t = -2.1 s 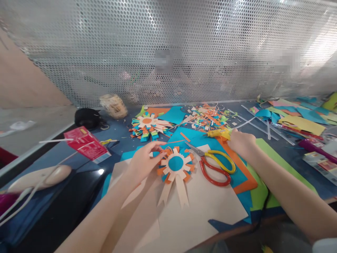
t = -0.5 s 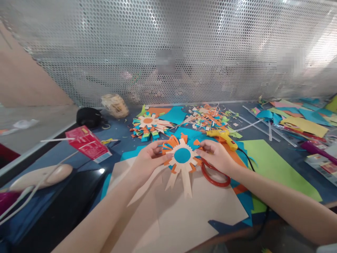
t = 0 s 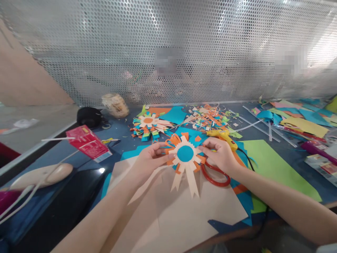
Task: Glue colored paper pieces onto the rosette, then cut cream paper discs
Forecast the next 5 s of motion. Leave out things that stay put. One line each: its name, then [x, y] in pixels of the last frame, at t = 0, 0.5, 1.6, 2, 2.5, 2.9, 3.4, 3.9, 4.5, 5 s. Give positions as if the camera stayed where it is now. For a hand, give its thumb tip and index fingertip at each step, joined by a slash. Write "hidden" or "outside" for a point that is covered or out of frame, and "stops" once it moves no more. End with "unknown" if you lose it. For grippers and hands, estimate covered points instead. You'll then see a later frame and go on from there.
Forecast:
paper rosette with blue center: [185, 154] [185, 151] [187, 163] [188, 166] [189, 166] [188, 160] [192, 161] [197, 161] [158, 105] [173, 110]
left hand: [177, 154]/[173, 146] [177, 153]/[172, 146] [186, 168]/[181, 155] [187, 167]/[182, 157] [185, 160]/[181, 154] [181, 155]/[174, 151] [187, 166]/[177, 147] [171, 145]/[167, 141] [140, 106]/[139, 105] unknown
right hand: [198, 147]/[204, 152] [193, 155]/[196, 154] [189, 167]/[191, 167] [189, 167]/[201, 168] [190, 164]/[202, 169] [188, 163]/[190, 163] [190, 163]/[202, 165] [191, 154]/[195, 153] [192, 156]/[192, 148] [192, 157]/[191, 149]

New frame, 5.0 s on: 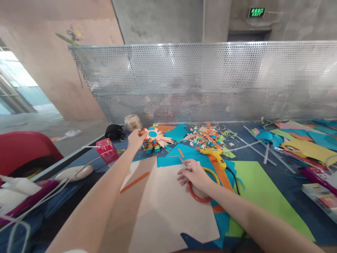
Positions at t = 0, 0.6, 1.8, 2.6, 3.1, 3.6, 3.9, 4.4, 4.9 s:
notched blue paper piece: [177, 132] [177, 132] hidden hidden [160, 112] [184, 131] [189, 133] stops
long orange paper strip: [134, 183] [134, 183] [134, 183] [134, 183] [134, 183] [134, 183] [134, 183] [140, 180] [167, 156]
right hand: [182, 172]/[182, 164] [181, 174]/[180, 168] [177, 182]/[175, 175] [177, 179]/[176, 174] [177, 182]/[173, 177] [178, 182]/[172, 177] [179, 179]/[174, 176] stops

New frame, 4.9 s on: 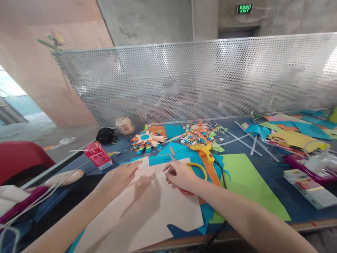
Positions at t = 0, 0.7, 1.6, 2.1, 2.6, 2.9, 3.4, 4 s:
long orange paper strip: [160, 151] [182, 131] [176, 137] stops
right hand: [167, 175]/[163, 173] [169, 184]/[163, 183] [164, 186]/[162, 188] [164, 196]/[163, 197] [165, 199]/[163, 201] stops

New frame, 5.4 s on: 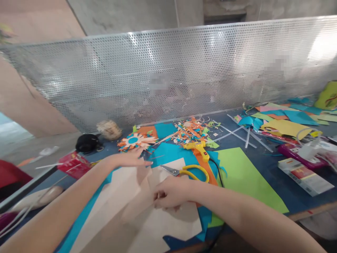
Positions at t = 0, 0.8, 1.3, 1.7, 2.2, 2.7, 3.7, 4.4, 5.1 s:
scissors with red and yellow handles: [182, 173] [182, 173] [182, 173] [171, 180] [172, 179] [173, 174] [161, 157] [154, 165] [145, 166]
small cream paper sheet: [134, 186] [129, 192] [137, 169] [110, 156] [90, 156] [76, 162] [89, 157] [89, 160] [87, 167]
left hand: [147, 171]/[145, 154] [141, 179]/[137, 155] [149, 158]/[155, 153] [135, 153]/[136, 150] [127, 150]/[126, 147] [119, 149]/[119, 146] [131, 151]/[128, 144] [136, 154]/[136, 146] [137, 156]/[137, 148]
right hand: [157, 207]/[157, 208] [155, 176]/[159, 164] [170, 157]/[170, 162] [181, 170]/[182, 165] [189, 179]/[193, 173] [191, 175]/[193, 169] [173, 157]/[181, 157] [168, 165]/[176, 163] [162, 167]/[176, 172]

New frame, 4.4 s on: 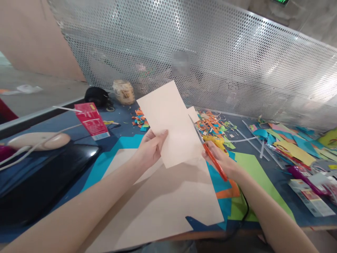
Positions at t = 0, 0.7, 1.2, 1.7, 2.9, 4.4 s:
small cream paper sheet: [171, 124] [174, 131] [174, 132] [174, 132] [179, 138] [180, 139]
left hand: [170, 130]/[167, 122] [172, 132]/[169, 124] [174, 134]/[169, 125] [173, 134]/[169, 126] [179, 139]/[177, 132] [180, 139]/[176, 133]
right hand: [199, 152]/[204, 152] [201, 153]/[205, 161] unknown

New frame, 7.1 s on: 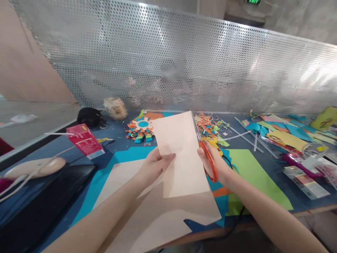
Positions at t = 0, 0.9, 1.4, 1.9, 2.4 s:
scissors with red and yellow handles: [203, 147] [199, 141] [198, 120] [198, 131] [204, 136]
small cream paper sheet: [181, 154] [177, 150] [155, 137] [156, 137] [156, 133]
left hand: [177, 154]/[177, 148] [174, 150]/[175, 143] [156, 140]/[154, 136] [155, 140]/[153, 136] [154, 136]/[154, 133]
right hand: [193, 148]/[200, 153] [189, 141]/[195, 147] [194, 106]/[191, 120] [196, 119]/[192, 137] [190, 141]/[200, 139]

